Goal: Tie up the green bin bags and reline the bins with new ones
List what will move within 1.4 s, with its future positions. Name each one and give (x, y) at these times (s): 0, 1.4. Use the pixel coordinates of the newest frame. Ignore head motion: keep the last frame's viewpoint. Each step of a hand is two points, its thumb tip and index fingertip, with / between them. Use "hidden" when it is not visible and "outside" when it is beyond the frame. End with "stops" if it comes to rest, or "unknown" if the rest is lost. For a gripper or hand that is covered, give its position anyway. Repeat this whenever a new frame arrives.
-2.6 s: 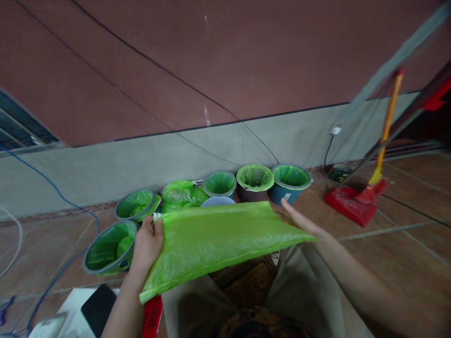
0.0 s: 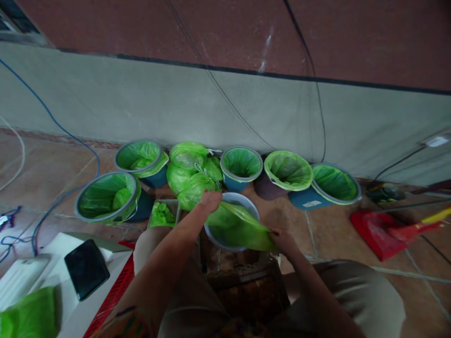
right hand: (269, 234)/(265, 236) (261, 218)/(266, 208)

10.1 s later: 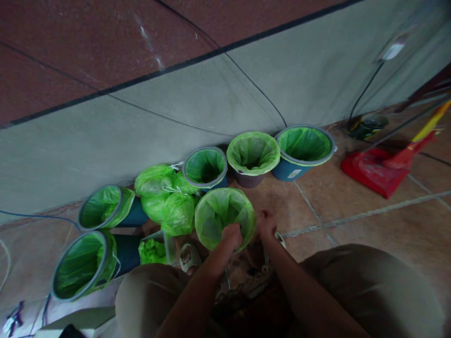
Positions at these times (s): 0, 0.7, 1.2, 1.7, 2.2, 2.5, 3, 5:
left hand: (239, 235)/(240, 230) (215, 195)/(210, 194) (205, 203)/(206, 195) (218, 191)/(218, 193) (211, 202)/(206, 191) (212, 200)/(211, 196) (207, 205)/(212, 203) (213, 199)/(214, 190)
right hand: (261, 212)/(257, 211) (238, 190)/(236, 194) (241, 203)/(243, 197) (231, 187)/(231, 193) (239, 200)/(241, 198) (243, 202)/(251, 198) unknown

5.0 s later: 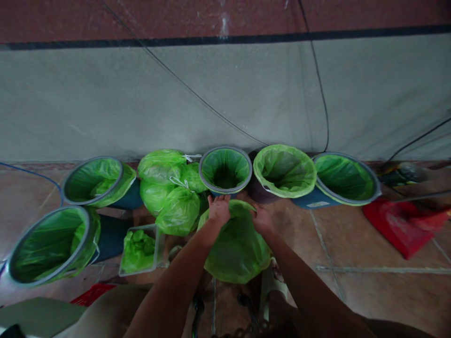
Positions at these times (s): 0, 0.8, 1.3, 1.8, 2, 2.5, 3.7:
left hand: (227, 208)/(230, 197) (227, 205)/(228, 204) (221, 210)/(221, 196) unknown
right hand: (252, 210)/(249, 206) (247, 205)/(242, 202) (253, 211)/(251, 207) (258, 209)/(257, 203) (240, 201)/(237, 197) (240, 206)/(239, 203) (248, 208)/(245, 205)

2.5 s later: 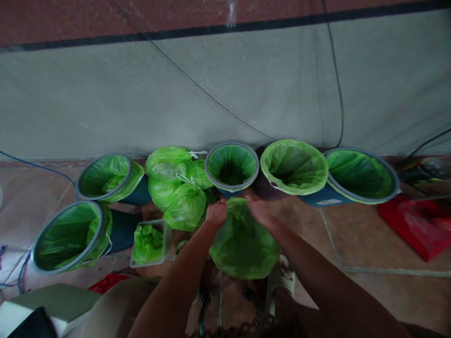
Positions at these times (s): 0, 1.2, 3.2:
left hand: (226, 206)/(224, 205) (233, 206)/(232, 204) (209, 204)/(213, 210)

